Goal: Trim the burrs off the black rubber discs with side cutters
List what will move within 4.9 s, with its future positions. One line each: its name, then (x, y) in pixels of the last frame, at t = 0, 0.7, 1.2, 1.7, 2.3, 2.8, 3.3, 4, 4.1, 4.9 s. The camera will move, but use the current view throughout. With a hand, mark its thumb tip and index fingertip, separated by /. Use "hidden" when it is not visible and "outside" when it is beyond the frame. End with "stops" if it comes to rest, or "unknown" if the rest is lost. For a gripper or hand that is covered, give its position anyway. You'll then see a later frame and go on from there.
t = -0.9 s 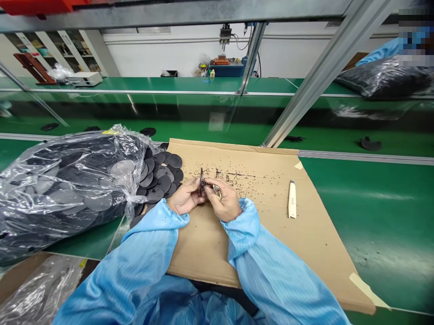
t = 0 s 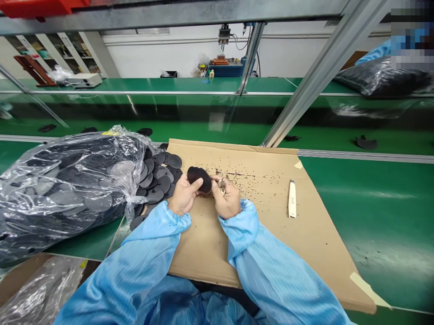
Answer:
side cutters with cream handles: (222, 186) (223, 182) (244, 177) (240, 179) (237, 179) (233, 182) (238, 179) (230, 179) (228, 180) (230, 183)
black rubber disc: (199, 179) (203, 180) (200, 181) (191, 156) (192, 133) hidden hidden (182, 134) stops
black rubber disc: (292, 138) (292, 138) (292, 138) (292, 138) (292, 138) (292, 138) (270, 150) (217, 179) (214, 179) (211, 176)
left hand: (203, 180)/(198, 175) (205, 181)/(203, 175) (200, 183)/(201, 183) (199, 157)/(192, 150) (219, 132)/(215, 125) unknown
right hand: (213, 182)/(210, 177) (214, 179)/(213, 178) (237, 170)/(233, 172) (234, 172)/(229, 174) (234, 171)/(228, 175) (232, 173)/(227, 176) (234, 174)/(230, 174) (217, 177)/(217, 174) (215, 179)/(215, 175) (217, 180)/(219, 175)

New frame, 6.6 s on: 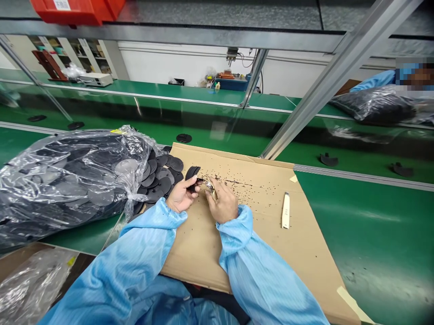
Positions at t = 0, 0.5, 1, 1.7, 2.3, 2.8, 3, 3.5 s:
side cutters with cream handles: (211, 188) (212, 188) (212, 189) (215, 188) (218, 187) (215, 188) (210, 191) (202, 196)
black rubber disc: (192, 176) (191, 175) (191, 175) (191, 175) (194, 174) (198, 177) (195, 179) (194, 187)
right hand: (208, 190)/(209, 177) (210, 190)/(209, 179) (209, 192)/(206, 181) (209, 191)/(209, 181) (211, 190)/(212, 179) (210, 191)/(210, 179) (207, 194)/(206, 182) (204, 200)/(200, 188)

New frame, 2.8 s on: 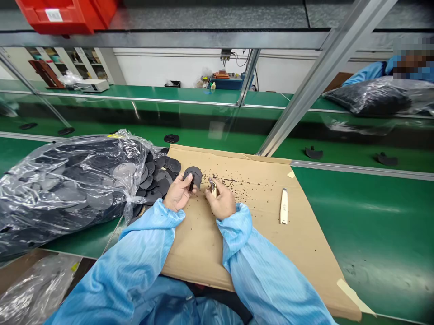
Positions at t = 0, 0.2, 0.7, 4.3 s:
side cutters with cream handles: (213, 188) (208, 191) (200, 195) (226, 186)
black rubber disc: (193, 177) (190, 179) (189, 187) (199, 181)
left hand: (193, 175)/(190, 174) (191, 174)/(190, 172) (194, 180)/(199, 175) (206, 180)/(211, 182)
right hand: (208, 190)/(207, 179) (205, 194)/(203, 182) (202, 200)/(198, 188) (216, 182)/(220, 174)

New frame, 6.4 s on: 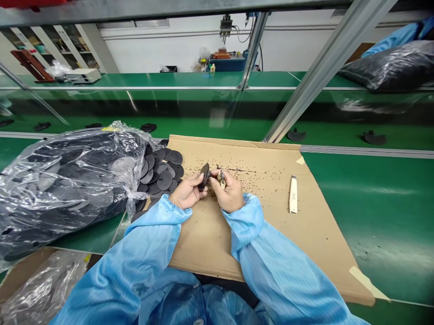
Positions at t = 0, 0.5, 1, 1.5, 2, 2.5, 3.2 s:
side cutters with cream handles: (222, 180) (221, 181) (229, 175) (231, 175) (231, 175) (232, 174) (223, 178)
black rubber disc: (204, 177) (203, 177) (183, 136) (195, 128) stops
flat black rubber disc: hidden hidden hidden hidden (179, 185) (181, 184) (204, 182)
left hand: (205, 175)/(206, 175) (206, 176)/(206, 176) (195, 135)/(192, 126) (224, 165)/(221, 156) (183, 186)/(180, 174) (181, 180)/(180, 182) (210, 180)/(209, 176)
right hand: (212, 179)/(211, 173) (214, 178)/(211, 175) (221, 171)/(220, 171) (224, 171)/(221, 173) (222, 171)/(221, 173) (223, 171)/(222, 174) (214, 177)/(214, 171)

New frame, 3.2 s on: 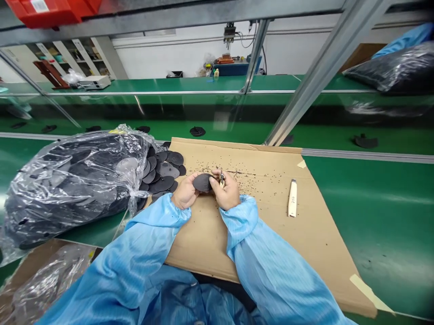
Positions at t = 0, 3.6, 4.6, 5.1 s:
flat black rubber disc: (203, 183) (208, 181) (189, 196) (185, 194)
black rubber half-disc with stem: (288, 140) hidden (197, 167) (195, 167)
left hand: (209, 181)/(208, 177) (203, 174)/(209, 170) (197, 167)/(195, 174) (194, 168)/(194, 175)

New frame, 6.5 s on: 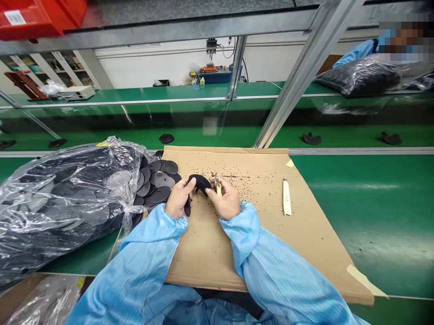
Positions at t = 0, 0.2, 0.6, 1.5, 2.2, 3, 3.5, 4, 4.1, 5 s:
side cutters with cream handles: (218, 185) (206, 196) (202, 197) (202, 197) (223, 182) (222, 185) (230, 182) (222, 185) stops
flat black rubber disc: (188, 207) (185, 206) (181, 208) (183, 208) (176, 202) (195, 179) (192, 179) (195, 187) (195, 187) (197, 190)
black rubber half-disc with stem: (199, 182) (193, 186) (188, 192) (191, 193) (182, 189) (200, 189) (208, 181) (205, 187) stops
left hand: (197, 178)/(195, 183) (192, 176)/(195, 183) (192, 176)/(196, 183) (194, 177)/(196, 185) (188, 177)/(191, 180) (192, 175)/(191, 183) (199, 184)/(196, 175) (203, 185)/(203, 179) (204, 186)/(203, 179) (207, 189)/(206, 182)
right hand: (208, 189)/(209, 180) (199, 198)/(195, 189) (207, 199)/(198, 190) (210, 196)/(203, 195) (214, 182)/(213, 180) (209, 188)/(211, 182) (216, 182)/(221, 178) (211, 186)/(213, 184) (211, 185)/(213, 187) (208, 186)/(211, 183)

